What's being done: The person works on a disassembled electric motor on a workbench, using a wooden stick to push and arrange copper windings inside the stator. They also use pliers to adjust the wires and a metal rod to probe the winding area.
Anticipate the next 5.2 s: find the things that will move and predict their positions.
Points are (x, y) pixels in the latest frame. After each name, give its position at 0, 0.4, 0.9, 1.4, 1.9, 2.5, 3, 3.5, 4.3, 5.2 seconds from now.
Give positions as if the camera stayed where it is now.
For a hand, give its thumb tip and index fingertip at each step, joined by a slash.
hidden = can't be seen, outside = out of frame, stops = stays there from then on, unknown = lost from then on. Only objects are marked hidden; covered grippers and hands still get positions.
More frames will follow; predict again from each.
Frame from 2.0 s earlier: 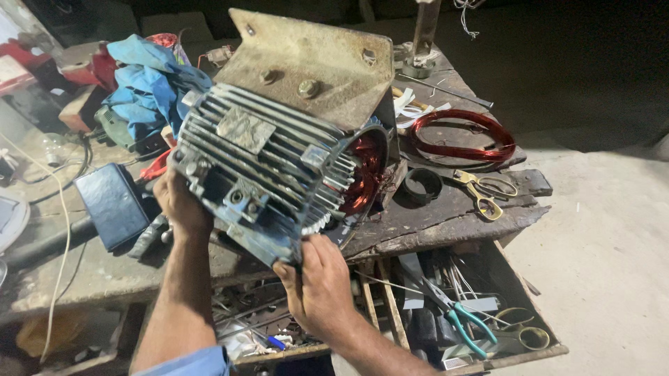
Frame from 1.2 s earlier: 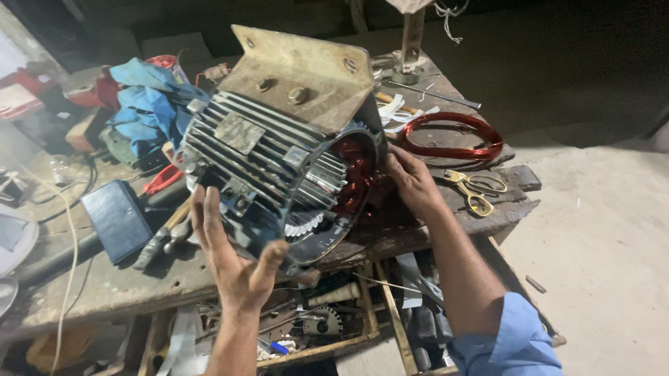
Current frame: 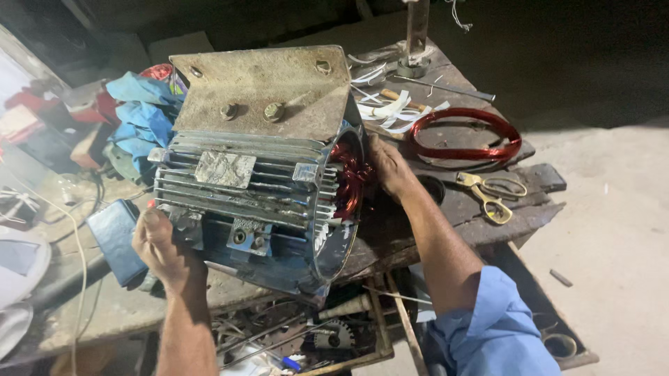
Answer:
blue finned electric motor: (256, 183) (252, 182) (259, 179) (256, 181) (259, 182) (264, 177) (260, 186) (260, 182) (270, 176) (269, 174)
flat dark blue case: (115, 240) (115, 240) (115, 240) (115, 240) (115, 240) (115, 240) (115, 240) (115, 240) (115, 240) (97, 229)
left hand: (143, 215)/(169, 224) (141, 217)/(170, 216) (141, 214)/(167, 226) (130, 215)/(170, 204) (132, 216)/(162, 229) (133, 195)/(168, 189) (129, 225)/(169, 229) (152, 230)/(141, 214) (300, 310)/(251, 285) (135, 247)/(67, 239)
right hand: (373, 138)/(354, 149) (374, 139)/(357, 145) (374, 138)/(359, 143) (374, 144)/(363, 152) (374, 142)/(362, 144) (382, 156)/(388, 174) (375, 147)/(369, 166) (374, 148)/(370, 161) (373, 151)/(366, 155) (371, 155)/(365, 152)

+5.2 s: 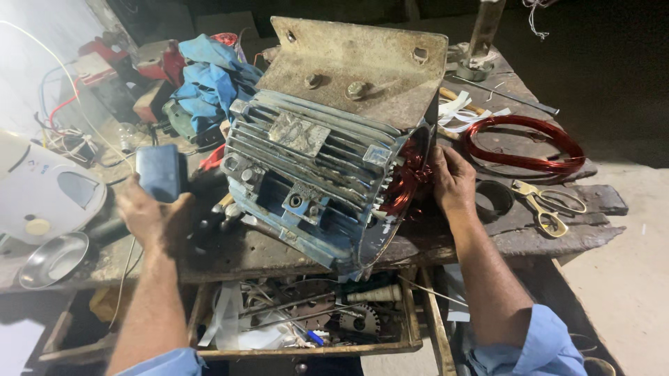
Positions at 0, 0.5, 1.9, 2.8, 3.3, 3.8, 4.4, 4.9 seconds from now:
blue finned electric motor: (329, 151) (328, 153) (324, 151) (332, 153) (324, 154) (353, 149) (330, 152) (338, 150)
ball-peen hammer with brown handle: (255, 223) (255, 223) (202, 277) (215, 283) (254, 238) (283, 215) stops
left hand: (189, 197)/(135, 176) (190, 190)/(191, 181) (173, 230)/(180, 218) (218, 179)/(213, 174) (215, 169)/(218, 154) (228, 156)/(248, 173) (206, 160)/(227, 172) (204, 216)/(198, 212)
right hand: (436, 151)/(428, 148) (441, 150)/(431, 152) (435, 154)/(429, 146) (436, 153)/(433, 146) (432, 154)/(429, 146) (456, 166)/(445, 178) (429, 151)/(418, 162) (493, 221)/(502, 216)

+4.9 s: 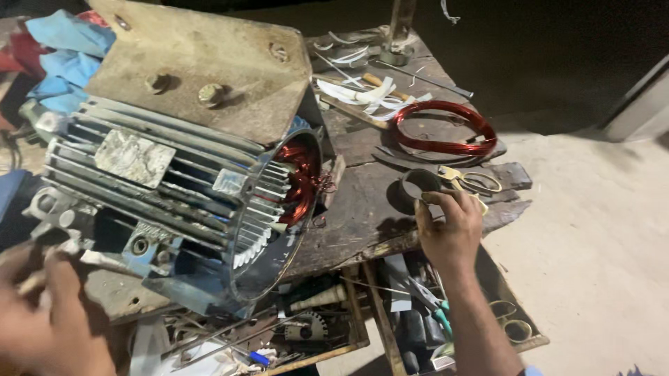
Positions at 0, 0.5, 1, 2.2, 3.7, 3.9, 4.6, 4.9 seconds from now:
dark roll of insulation strips: (420, 188) (424, 183) (406, 176) (403, 184) stops
narrow grey-green folded strip: hidden hidden hidden (407, 212) (377, 321) (382, 314) (352, 305) (363, 297)
left hand: (52, 271)/(46, 266) (367, 369)/(350, 369) (373, 316)/(363, 308) (405, 237)/(401, 213) (356, 331)/(362, 318) (338, 331)/(344, 321) (364, 331)/(342, 277) (360, 309)/(354, 285)
right hand: (416, 205)/(423, 198) (421, 172)/(425, 156) (419, 160)/(416, 151) (421, 222)/(431, 218) (399, 325)/(396, 308) (423, 313)/(419, 302) (389, 306)/(376, 270) (381, 305)/(369, 268)

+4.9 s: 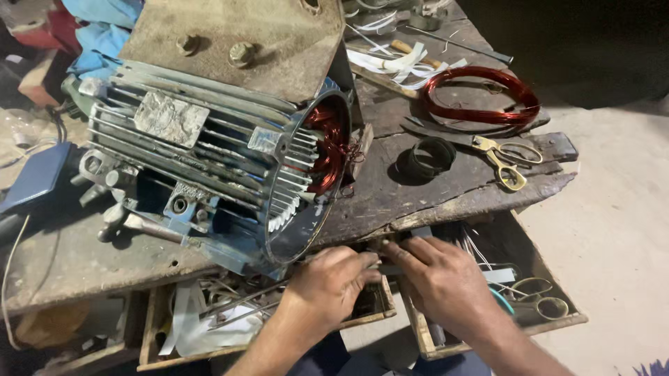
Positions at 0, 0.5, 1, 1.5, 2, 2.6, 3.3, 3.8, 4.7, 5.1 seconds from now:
narrow grey-green folded strip: (385, 269) (377, 272) (378, 280) (392, 270) (387, 287) (385, 285) (379, 269) (371, 286) (387, 267) (393, 259)
left hand: (381, 280)/(376, 257) (363, 286)/(367, 266) (362, 293)/(367, 277) (356, 278)/(361, 266) (379, 297)/(383, 281) (374, 296)/(374, 282) (345, 288)/(354, 272) (348, 300)/(344, 291) (356, 281)/(358, 268) (365, 270)/(383, 250)
right hand: (402, 279)/(392, 243) (392, 292)/(387, 262) (397, 293)/(394, 274) (431, 283)/(431, 262) (405, 299)/(396, 273) (409, 297)/(402, 274) (400, 258)/(394, 227) (321, 209)/(312, 168) (336, 214)/(323, 171) (399, 285)/(397, 256)

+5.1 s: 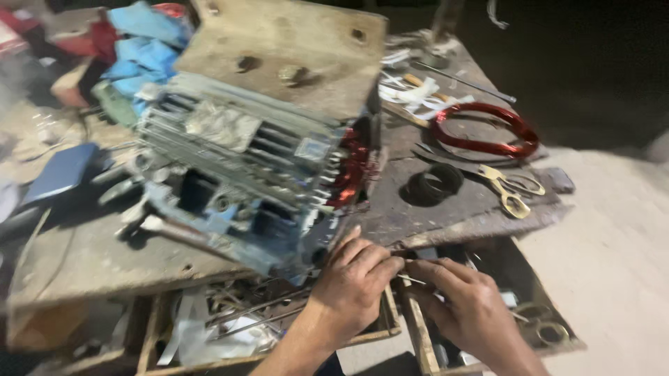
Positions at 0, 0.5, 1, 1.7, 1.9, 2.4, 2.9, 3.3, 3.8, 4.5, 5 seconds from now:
narrow grey-green folded strip: (406, 269) (383, 291) (394, 301) (456, 325) (442, 327) (387, 321) (436, 280) (405, 270) (357, 202) (349, 203) (346, 197)
stack of grey-green insulation pieces: hidden outside outside outside outside (499, 272) stops
left hand: (378, 280)/(396, 261) (354, 293)/(375, 276) (367, 298)/(387, 284) (427, 329)/(439, 310) (408, 332)/(424, 311) (374, 334)/(374, 307) (419, 298)/(428, 269) (393, 275)/(393, 262) (389, 289)/(361, 228) (384, 259)/(355, 202) (368, 255)/(349, 200)
right hand: (411, 295)/(409, 266) (490, 356)/(493, 324) outside outside (644, 375)/(639, 355) (551, 254)/(567, 234) (444, 299)/(448, 280) (431, 279)/(427, 266) (390, 218)/(391, 203) (376, 220)/(373, 207) (369, 215)/(363, 198)

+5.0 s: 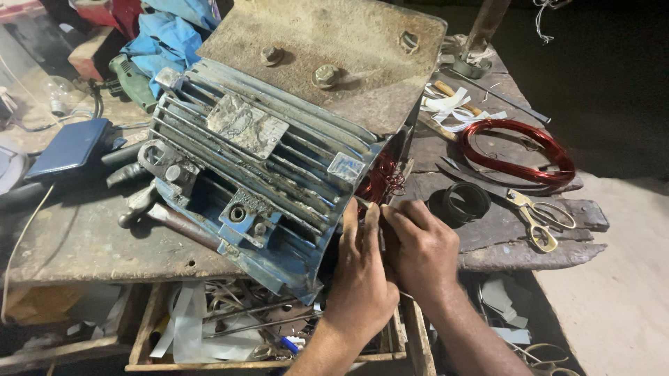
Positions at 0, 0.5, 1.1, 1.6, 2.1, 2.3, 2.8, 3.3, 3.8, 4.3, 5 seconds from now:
blue finned electric motor: (287, 146) (287, 146) (287, 146) (287, 146) (289, 145) (286, 142) (298, 147) (315, 136) (290, 141) stops
narrow grey-green folded strip: (368, 205) (359, 206) (372, 212) (382, 217) (382, 217) (382, 217) (382, 217) (382, 217) hidden hidden hidden
left hand: (379, 266)/(370, 207) (361, 318)/(370, 273) (276, 342)/(289, 322) (197, 295)/(198, 281) (408, 291)/(377, 231) (402, 282)/(375, 228) (386, 269)/(379, 267) (394, 253)/(384, 226) (410, 359)/(404, 325) (346, 338)/(361, 321) (276, 329)/(285, 317)
right hand: (387, 226)/(385, 208) (364, 212)/(364, 204) (366, 215)/(364, 209) (379, 213)/(409, 178) (371, 209)/(412, 141) (368, 207)/(420, 127) (374, 198)/(404, 146) (384, 186)/(421, 138) (364, 214)/(360, 204) (363, 213)/(362, 206) (357, 206)/(356, 200)

